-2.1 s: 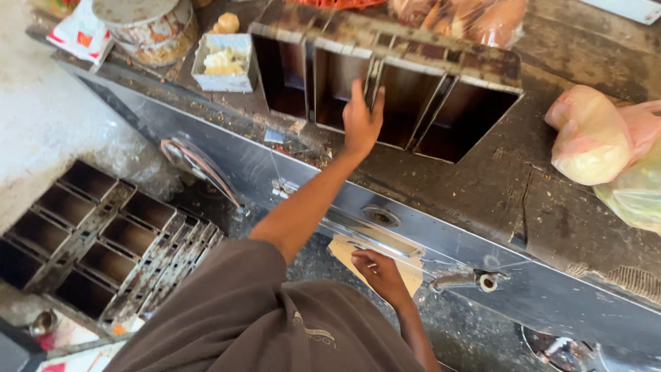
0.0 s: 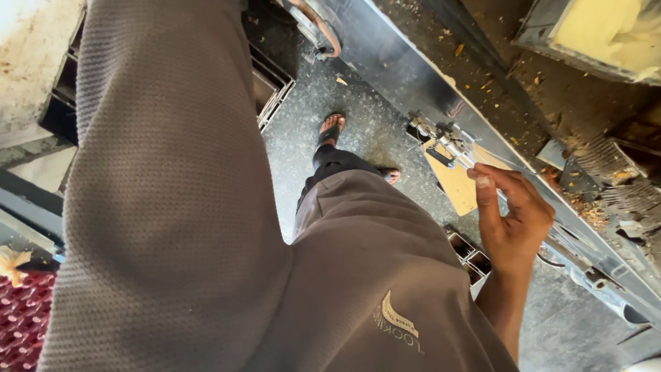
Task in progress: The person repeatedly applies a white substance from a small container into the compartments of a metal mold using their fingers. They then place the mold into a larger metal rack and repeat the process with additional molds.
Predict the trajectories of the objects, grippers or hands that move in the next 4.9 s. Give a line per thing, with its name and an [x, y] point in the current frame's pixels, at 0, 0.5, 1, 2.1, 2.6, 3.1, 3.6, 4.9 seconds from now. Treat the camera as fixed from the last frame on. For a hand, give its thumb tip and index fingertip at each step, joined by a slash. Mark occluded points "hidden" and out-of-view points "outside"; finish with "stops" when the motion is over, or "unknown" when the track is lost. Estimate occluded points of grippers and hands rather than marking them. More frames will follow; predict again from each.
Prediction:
four-compartment metal loaf mold: [638, 139] [638, 139] [638, 139] [638, 139] [648, 146] [656, 150] outside outside
right hand: [485, 173]/[486, 163] [568, 27]/[590, 9] [455, 35]/[489, 5] [613, 217]/[613, 214] [546, 172]/[561, 161] [597, 210]/[611, 203] [652, 217]/outside [632, 243]/[634, 230]

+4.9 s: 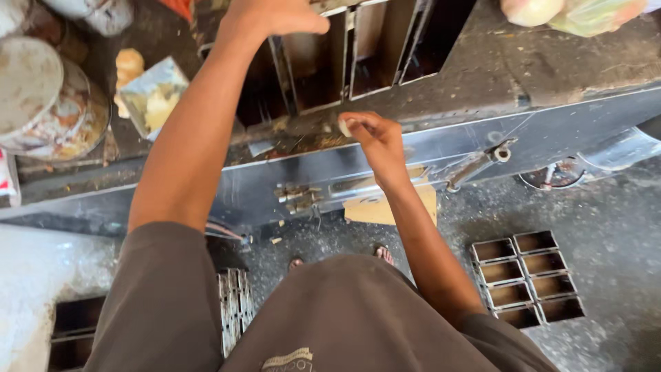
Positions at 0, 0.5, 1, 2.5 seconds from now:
four-compartment metal loaf mold: [336, 52] [320, 71] hidden [308, 70]
left hand: [324, 28]/[307, 14] [342, 40]/[331, 3] unknown
right hand: [350, 125]/[342, 119] [387, 97]/[384, 89] [329, 107]/[324, 93] [414, 46]/[404, 38]

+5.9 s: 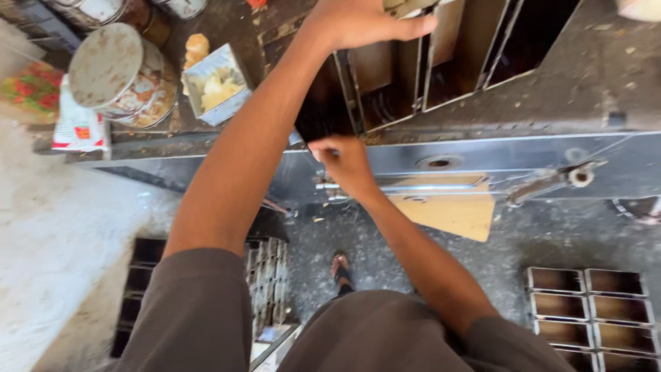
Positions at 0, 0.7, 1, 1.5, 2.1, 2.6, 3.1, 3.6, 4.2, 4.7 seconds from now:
four-compartment metal loaf mold: hidden [444, 25] [450, 35] [446, 50] [433, 62] [420, 61] [422, 58] [410, 67] [427, 64] [438, 59]
right hand: [325, 133]/[318, 131] [368, 75]/[362, 69] [380, 109]/[377, 110] [441, 24]/[431, 15] [560, 44]/[561, 33] [560, 28]/[559, 7] [602, 72]/[611, 69] [578, 109]/[573, 104] [504, 82]/[512, 78] [473, 123]/[468, 115]

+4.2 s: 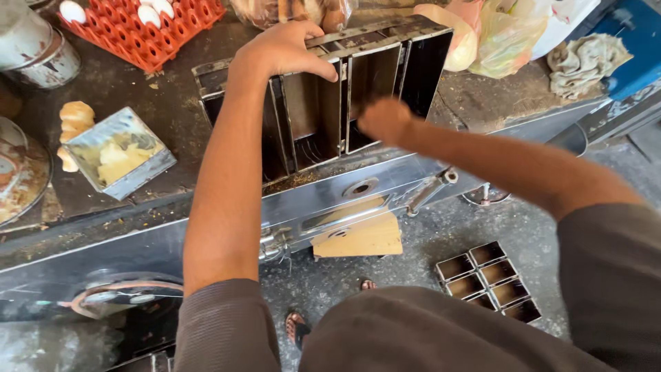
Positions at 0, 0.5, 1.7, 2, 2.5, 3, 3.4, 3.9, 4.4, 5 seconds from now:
four-compartment metal loaf mold: [330, 103] [337, 99] [346, 96] [346, 95] [347, 100] [345, 97] [349, 96] [345, 96] [353, 94] [356, 102]
left hand: [327, 80]/[317, 35] [335, 81]/[304, 44] [322, 59]/[310, 44] [325, 58]/[305, 41] [322, 62]/[304, 44] [314, 67]/[300, 48] [318, 67]/[302, 50] [318, 61]/[302, 48] [325, 67]/[308, 51] [326, 74]/[308, 53]
right hand: [374, 119]/[377, 117] [371, 144]/[365, 140] [293, 145]/[282, 132] [292, 165]/[292, 161] [286, 172]/[286, 169] [257, 166]/[259, 155] [254, 140]/[255, 137] [314, 141]/[302, 99] [292, 120]/[291, 109] [333, 137]/[324, 122]

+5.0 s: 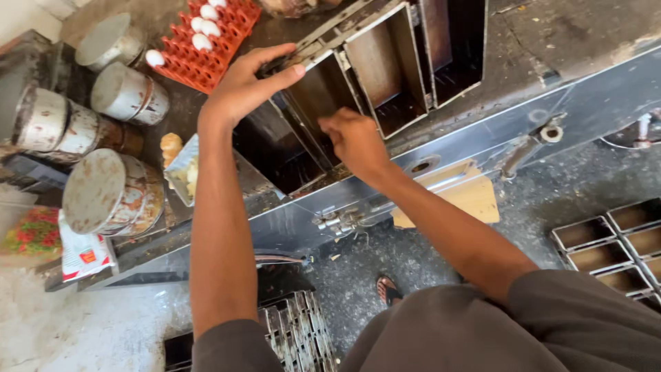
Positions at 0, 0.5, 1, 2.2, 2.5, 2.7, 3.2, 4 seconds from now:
four-compartment metal loaf mold: [356, 88] [352, 86] [352, 81] [333, 94] [341, 86] [339, 93] [341, 91] [345, 84]
left hand: [298, 73]/[289, 43] [301, 67]/[294, 47] [306, 70]/[296, 44] [321, 87]/[287, 47] [326, 88]/[289, 42] [327, 90]/[288, 42] [329, 94]/[290, 45] [325, 85]/[290, 36]
right hand: [345, 129]/[329, 116] [372, 91]/[368, 85] [384, 89]/[378, 64] [436, 41]/[431, 12] [431, 96]/[410, 56] [420, 72]/[399, 43] [427, 93]/[416, 73] [416, 66]/[399, 29]

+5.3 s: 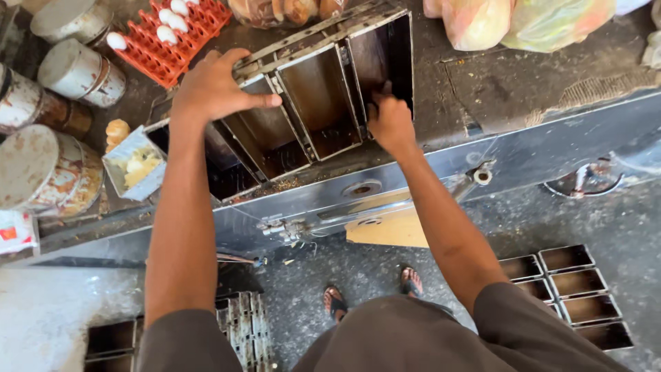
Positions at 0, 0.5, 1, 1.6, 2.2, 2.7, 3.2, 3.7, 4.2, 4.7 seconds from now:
four-compartment metal loaf mold: [289, 109] [280, 116] [293, 126] [391, 207] [492, 318] [540, 313] [568, 306] [568, 306] [568, 306] hidden
four-compartment metal loaf mold: hidden hidden hidden hidden hidden hidden hidden hidden [176, 322] [138, 327]
left hand: [276, 109]/[244, 53] [271, 111]/[239, 53] [264, 119]/[249, 60] [355, 162]/[368, 147] [434, 288]/[414, 282] [491, 327]/[458, 310] [512, 349]/[490, 319] [411, 311]/[396, 279] [353, 293]/[337, 274] [171, 310]/[167, 322]
right hand: [374, 106]/[374, 83] [359, 73]/[375, 41] [395, 123]/[392, 105] outside/[502, 368] outside outside outside [518, 352]/[517, 342] [412, 280]/[410, 272] [221, 282]/[219, 274]

